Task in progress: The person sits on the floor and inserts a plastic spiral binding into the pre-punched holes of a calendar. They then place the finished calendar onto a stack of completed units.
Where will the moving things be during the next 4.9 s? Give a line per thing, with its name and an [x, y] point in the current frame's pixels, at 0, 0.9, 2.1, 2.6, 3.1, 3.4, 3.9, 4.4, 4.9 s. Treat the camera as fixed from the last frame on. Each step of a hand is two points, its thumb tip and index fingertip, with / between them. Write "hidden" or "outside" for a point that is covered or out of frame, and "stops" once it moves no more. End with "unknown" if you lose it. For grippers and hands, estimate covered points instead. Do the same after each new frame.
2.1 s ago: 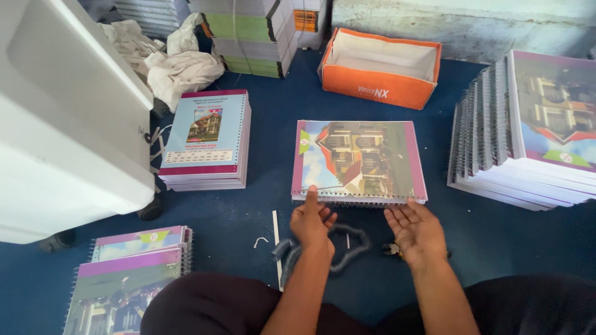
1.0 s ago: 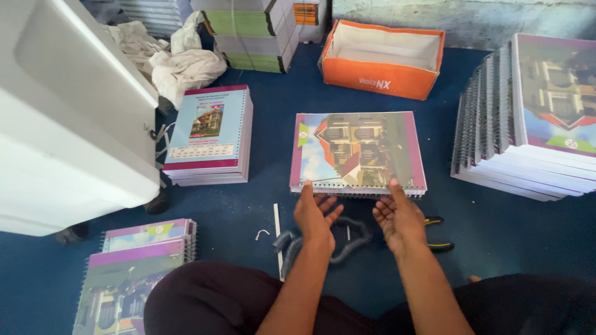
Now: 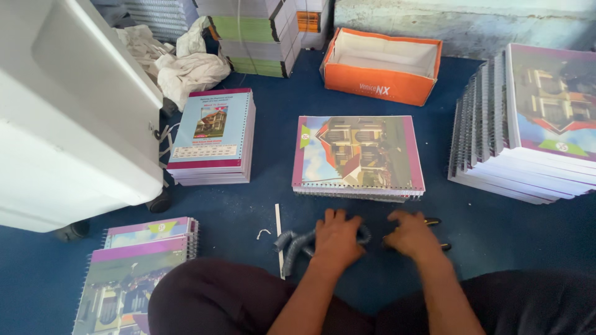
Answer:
spiral notebook with house cover: [358, 154] [358, 154] [367, 146] [376, 174] [367, 185] [358, 192] [358, 192] [359, 188] [353, 187]
clear plastic spiral coil: [317, 245] [287, 242] stops
yellow-handled cutting pliers: [424, 235] [456, 236] [500, 231] stops
left hand: [362, 252]/[361, 220] [300, 215]/[274, 186] [305, 166]/[292, 151] [302, 156]/[290, 145] [304, 166]/[294, 157] [306, 183]/[292, 160] [317, 180]/[303, 162] [349, 172]/[341, 150] [422, 193]/[435, 168]
right hand: [387, 244]/[390, 219] [431, 210]/[439, 198] [428, 162]/[436, 145] [446, 169]/[455, 152] [427, 182]/[432, 166] [417, 197]/[432, 167] [403, 189]/[411, 180] [407, 186]/[413, 177] [411, 195]/[415, 174]

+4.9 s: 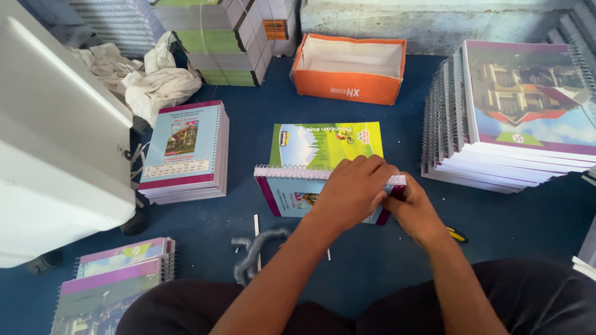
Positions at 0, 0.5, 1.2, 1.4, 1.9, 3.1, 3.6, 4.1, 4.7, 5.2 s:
left hand: [384, 199]/[393, 174] [389, 188]/[391, 171] [398, 190]/[391, 173] [398, 187]/[390, 172] [398, 190]/[391, 174] [400, 184]/[399, 174] [401, 183]/[397, 173] [402, 182]/[400, 170] [397, 183]/[400, 172] [402, 186]/[402, 169]
right hand: [380, 199]/[383, 179] [382, 202]/[380, 181] [389, 204]/[382, 178] [399, 201]/[393, 169] [410, 180]/[404, 175] [406, 183]/[400, 177] [406, 179]/[398, 176] [408, 178]/[402, 176] [411, 175]/[403, 173] [414, 176]/[413, 175]

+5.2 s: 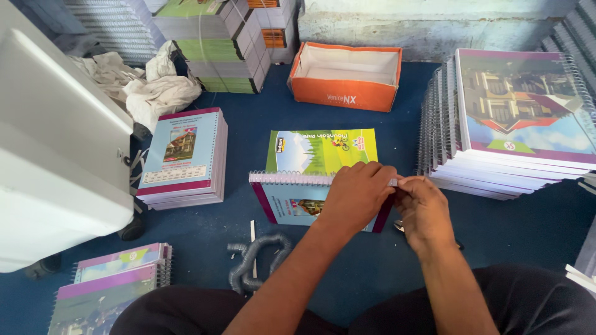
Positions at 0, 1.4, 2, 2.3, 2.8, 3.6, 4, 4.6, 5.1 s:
spiral notebook with house cover: [320, 200] [321, 199] [336, 198] [353, 191] [347, 202] [351, 227] [311, 208] [306, 207] [302, 208]
left hand: [392, 192]/[392, 175] [367, 196]/[373, 165] [336, 192]/[335, 177] [359, 172]/[346, 157] [347, 146]/[321, 126] [315, 209]/[314, 196] [300, 207]/[290, 191] [311, 199]/[303, 179] [370, 191]/[369, 176]
right hand: [405, 181]/[404, 181] [375, 199]/[380, 174] [385, 187]/[408, 159] [427, 166]/[418, 167] [363, 193]/[349, 198] [362, 193]/[348, 202] [420, 183]/[369, 182] [361, 201]/[367, 174] [382, 187]/[378, 181]

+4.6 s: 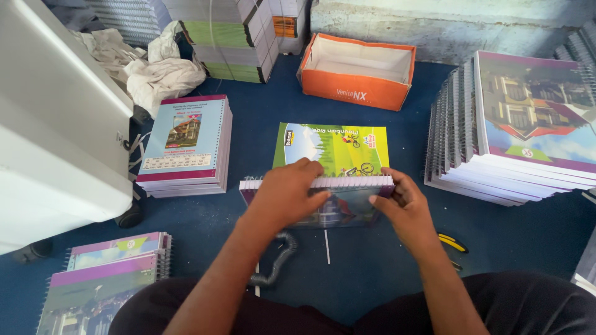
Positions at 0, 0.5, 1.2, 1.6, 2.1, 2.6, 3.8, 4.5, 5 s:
spiral notebook with house cover: [319, 203] [316, 203] [315, 200] [315, 200] [314, 203] [315, 201] [316, 199] [326, 200] [369, 133]
left hand: [326, 195]/[319, 174] [389, 190]/[388, 175] [388, 185]/[391, 173] [388, 186]/[388, 173] [385, 191]/[392, 184] [389, 188]/[392, 173] [343, 206]/[346, 177] [320, 199]/[321, 184] [333, 130]/[330, 116]
right hand: [374, 200]/[381, 173] [396, 187]/[393, 180] [397, 184]/[393, 186] [395, 186]/[391, 190] [401, 181]/[398, 183] [400, 176]/[397, 179] [370, 199]/[370, 185] [396, 191]/[419, 163] [406, 181]/[404, 161]

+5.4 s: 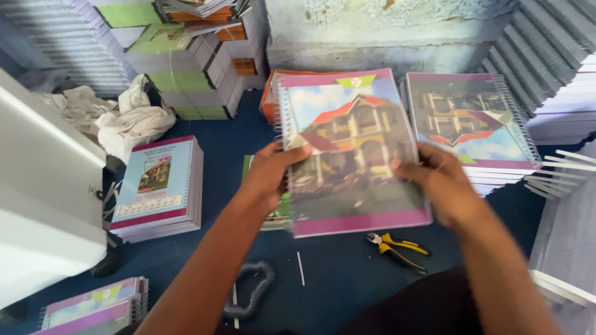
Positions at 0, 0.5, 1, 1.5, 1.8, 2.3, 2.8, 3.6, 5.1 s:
spiral notebook with house cover: [354, 154] [498, 101] [507, 111] [498, 112] [499, 113] [499, 110] [486, 115] [422, 130] [422, 130]
left hand: [308, 150]/[306, 144] [433, 97]/[427, 98] [439, 111]/[429, 109] [435, 112]/[429, 109] [435, 112]/[422, 107] [435, 110]/[411, 103] [423, 113]/[397, 111] [274, 205]/[270, 190] [152, 279]/[119, 267]
right hand: [396, 165]/[392, 152] [537, 109]/[533, 104] [535, 122]/[536, 122] [527, 123]/[546, 111] [525, 128]/[548, 116] [516, 127]/[526, 134] [506, 137]/[564, 116] [323, 197]/[329, 181] [311, 227]/[312, 206]

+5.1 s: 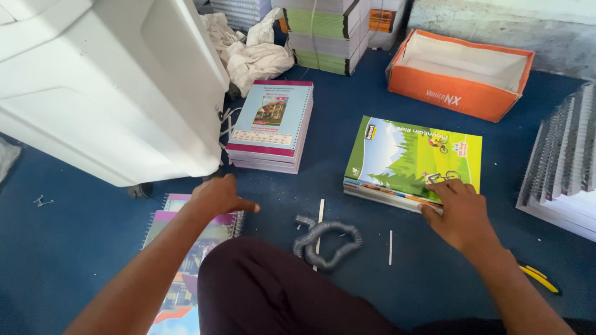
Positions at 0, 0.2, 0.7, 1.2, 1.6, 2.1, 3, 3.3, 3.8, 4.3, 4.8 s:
spiral notebook with house cover: [177, 274] [177, 274] [169, 278] [164, 280] [141, 279] [99, 204] [409, 198] [441, 199] [430, 195] [429, 200] [431, 201]
left hand: [256, 209]/[230, 190] [250, 227]/[230, 199] [237, 217]/[230, 210] [223, 198]/[210, 216] [155, 169]/[147, 203] [64, 97]/[67, 143] [267, 49]/[278, 105] [313, 117]/[331, 150] [319, 145]/[352, 150] [351, 182]/[356, 160] [352, 169]/[353, 162]
right hand: [423, 210]/[430, 188] [422, 210]/[429, 188] [421, 212]/[430, 189] [422, 211]/[428, 188] [421, 212]/[428, 188] [422, 210]/[425, 187] [409, 218]/[414, 197] [459, 212]/[458, 198] [463, 205]/[469, 191] [465, 207]/[476, 194] [469, 207]/[481, 194]

